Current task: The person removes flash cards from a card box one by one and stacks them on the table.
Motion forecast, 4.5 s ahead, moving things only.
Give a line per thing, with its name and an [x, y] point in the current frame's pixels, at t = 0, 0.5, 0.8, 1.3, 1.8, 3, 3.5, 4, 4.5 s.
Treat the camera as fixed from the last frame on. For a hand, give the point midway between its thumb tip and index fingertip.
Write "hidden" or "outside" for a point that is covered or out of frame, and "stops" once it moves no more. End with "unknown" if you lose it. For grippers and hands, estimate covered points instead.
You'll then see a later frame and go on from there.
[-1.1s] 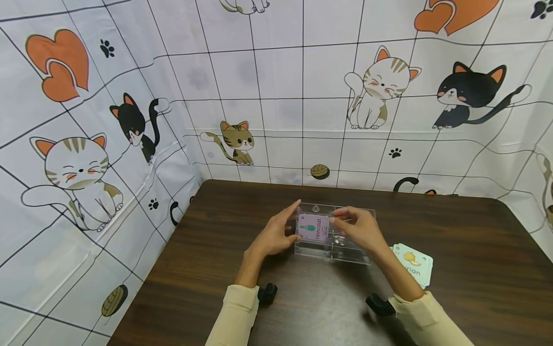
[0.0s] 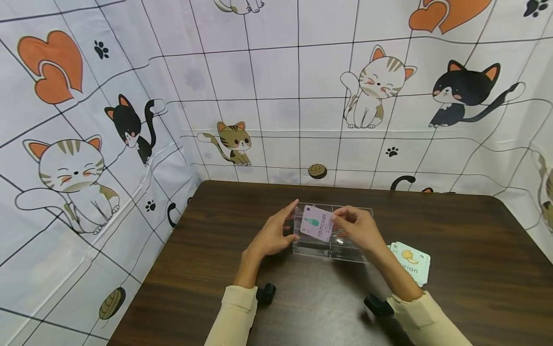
pink raincoat flash card: [317, 223] [335, 217] [348, 219] [376, 224] [398, 235] [409, 255] stops
right hand: [334, 217] [354, 212] [368, 214] [397, 221] [416, 233] [429, 251] stops

